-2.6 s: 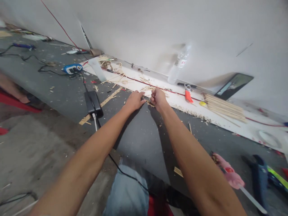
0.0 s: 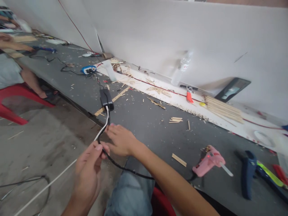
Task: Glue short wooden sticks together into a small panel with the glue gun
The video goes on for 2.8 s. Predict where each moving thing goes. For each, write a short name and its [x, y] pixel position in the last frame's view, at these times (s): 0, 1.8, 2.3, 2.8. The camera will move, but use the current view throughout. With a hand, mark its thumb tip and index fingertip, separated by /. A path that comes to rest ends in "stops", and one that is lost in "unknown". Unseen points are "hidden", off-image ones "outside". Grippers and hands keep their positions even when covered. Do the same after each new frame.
black power cord: [115, 163] hidden hidden [134, 161]
right hand: [106, 143]/[105, 135] [112, 142]/[117, 116] [141, 197]/[157, 144] [173, 172]/[168, 185]

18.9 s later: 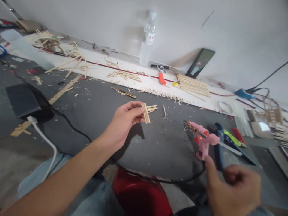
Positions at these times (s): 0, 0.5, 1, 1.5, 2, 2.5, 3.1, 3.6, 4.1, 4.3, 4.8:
small panel of glued wooden sticks: [146, 113] [143, 122] [158, 156] stops
short wooden stick: [165, 111] [167, 123] [171, 139] [175, 157] [176, 159] [175, 162] [162, 156] stops
left hand: [149, 108]/[145, 107] [145, 118]/[141, 114] [161, 149]/[158, 146] [157, 150]/[154, 146] [150, 165]/[157, 148] [150, 164]/[157, 149] [151, 161]/[158, 148] [153, 161]/[159, 149] stops
right hand: [203, 158]/[218, 170] [165, 108]/[168, 106] [173, 137]/[176, 146] [174, 164]/[173, 152] [183, 164]/[172, 151] [185, 165]/[173, 155] [168, 161]/[164, 149] [167, 162]/[163, 150] [167, 159]/[164, 148] [167, 160]/[163, 148] [165, 158]/[162, 149]

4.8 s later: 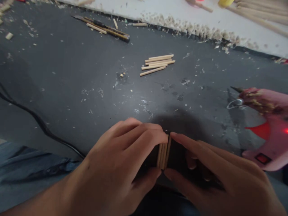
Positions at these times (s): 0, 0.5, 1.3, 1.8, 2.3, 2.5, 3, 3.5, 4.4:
left hand: [152, 157]/[169, 146] [153, 160]/[169, 148] [153, 162]/[168, 137] [156, 162]/[166, 138] [154, 159]/[165, 136] [153, 159]/[165, 137] [153, 158]/[168, 138] [154, 156]/[170, 144] [140, 135]/[164, 133]

